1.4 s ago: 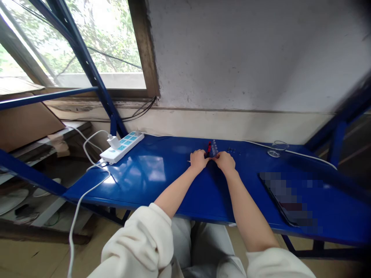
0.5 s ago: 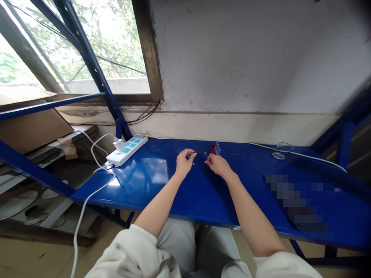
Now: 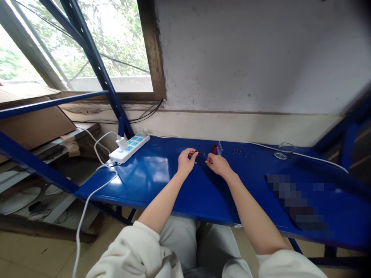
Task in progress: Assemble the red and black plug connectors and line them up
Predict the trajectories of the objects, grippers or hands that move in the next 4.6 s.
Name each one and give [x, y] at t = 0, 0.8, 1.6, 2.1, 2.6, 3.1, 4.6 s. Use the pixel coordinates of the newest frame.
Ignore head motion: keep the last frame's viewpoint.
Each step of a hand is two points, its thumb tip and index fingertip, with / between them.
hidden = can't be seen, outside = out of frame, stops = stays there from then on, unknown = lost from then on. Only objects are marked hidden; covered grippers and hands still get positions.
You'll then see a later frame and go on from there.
black plug connector: [191, 154] [200, 154] [200, 153] [181, 150] stops
left hand: [197, 153]/[196, 151] [202, 155]/[201, 152] [202, 156]/[201, 155] [186, 150]/[183, 152] [182, 154]/[181, 154] [181, 155]/[180, 155] [209, 155]/[210, 155]
right hand: [207, 162]/[208, 162] [206, 157]/[206, 156] [204, 158]/[202, 156] [203, 157]/[202, 152] [207, 153]/[206, 147] [223, 152]/[227, 150] [219, 156]/[221, 156]

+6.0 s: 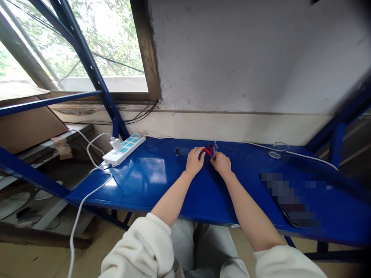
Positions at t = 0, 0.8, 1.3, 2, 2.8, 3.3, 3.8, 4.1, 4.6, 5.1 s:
red plug connector: [207, 151] [210, 156] [205, 154] [183, 152] stops
red plug connector: hidden hidden hidden hidden hidden hidden [211, 148] [210, 149] [210, 150] [196, 154]
left hand: [204, 153]/[206, 148] [207, 156]/[208, 155] [171, 145]/[173, 143] [162, 151]/[165, 150] [163, 151]/[166, 150] [163, 150]/[166, 149] [209, 162]/[213, 154] [209, 155]/[213, 145] [209, 152]/[210, 151] [196, 156]/[195, 155]
right hand: [213, 159]/[214, 159] [211, 158]/[211, 157] [205, 158]/[205, 157] [182, 156]/[183, 155] [181, 157]/[182, 156] [190, 156]/[191, 157] [218, 156]/[220, 156] [215, 156]/[218, 154] stops

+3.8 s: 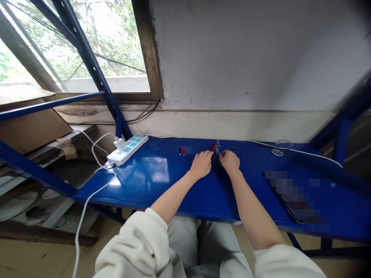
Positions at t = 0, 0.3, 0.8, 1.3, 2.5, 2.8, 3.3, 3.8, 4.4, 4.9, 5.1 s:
red plug connector: [213, 147] [213, 147] [212, 148] [199, 153] [203, 156] [203, 157] [199, 156] [192, 152] [190, 150] stops
left hand: [212, 160]/[216, 153] [211, 154]/[215, 144] [212, 150]/[212, 150] [199, 155]/[198, 153] [201, 158]/[203, 154] [200, 157]/[202, 154] [188, 147]/[189, 146] [167, 146]/[171, 145] [168, 146]/[171, 146] [181, 147]/[185, 148] [203, 158]/[206, 158]
right hand: [220, 154]/[222, 154] [218, 155]/[220, 153] [217, 153]/[219, 152] [217, 152]/[218, 153] [205, 158]/[205, 159] [202, 159]/[202, 159] [197, 159]/[198, 160] [190, 156]/[192, 157] [190, 155]/[191, 154] [211, 158]/[212, 159] [218, 155]/[218, 155]

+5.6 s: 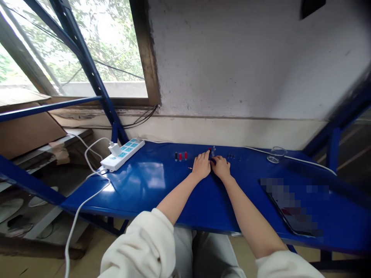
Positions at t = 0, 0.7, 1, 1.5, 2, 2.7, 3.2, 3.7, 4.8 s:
black plug connector: hidden [210, 157] [206, 154] [205, 152] [203, 156] [197, 156] [198, 156] [202, 161] [198, 159]
left hand: [209, 161]/[210, 150] [208, 157]/[210, 155] [205, 155]/[207, 153] [203, 153]/[204, 152] [201, 158]/[201, 157] [192, 157]/[192, 155] [194, 156]/[193, 156] [199, 159]/[199, 158] [181, 153]/[181, 154]
right hand: [212, 161]/[212, 157] [212, 161]/[211, 156] [212, 161]/[211, 156] [212, 161]/[210, 156] [211, 160]/[210, 155] [211, 154]/[210, 154] [212, 153]/[212, 155] [207, 156]/[208, 158] [196, 161]/[197, 162]

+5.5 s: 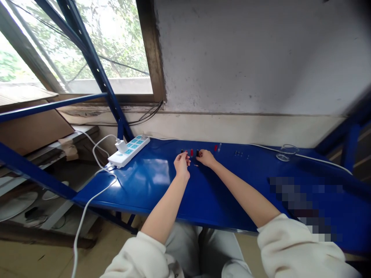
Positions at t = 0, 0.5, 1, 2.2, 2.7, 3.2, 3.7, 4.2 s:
red plug connector: [216, 148] [216, 148] [216, 148] [210, 163] [205, 157] [207, 159] [206, 154] [204, 152]
left hand: [187, 151]/[187, 154] [187, 152]/[186, 154] [189, 153]/[188, 155] [207, 163]/[210, 158] [200, 157]/[200, 155] [205, 159]/[204, 159] [197, 155]/[198, 157] [200, 159]/[200, 162]
right hand: [197, 158]/[198, 157] [200, 160]/[200, 156] [220, 155]/[223, 153] [208, 165]/[210, 167] [208, 161]/[208, 163] [210, 159]/[206, 156] [203, 157]/[206, 158] [203, 160]/[207, 156]

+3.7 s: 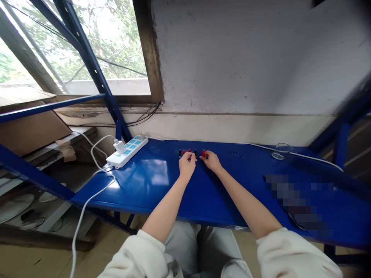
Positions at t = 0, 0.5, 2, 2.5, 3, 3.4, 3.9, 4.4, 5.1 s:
left hand: [195, 154]/[195, 156] [197, 159]/[198, 161] [200, 161]/[200, 164] [202, 162]/[199, 147] [203, 155]/[203, 148] [202, 154]/[203, 151] [200, 154]/[201, 157] [196, 152]/[197, 156] [199, 154]/[198, 156]
right hand: [201, 156]/[203, 158] [201, 159]/[204, 155] [211, 158]/[211, 162] [211, 157]/[211, 162] [212, 156]/[211, 161] [213, 152]/[212, 157] [209, 153]/[209, 162] [205, 157]/[204, 156] [204, 158]/[203, 158]

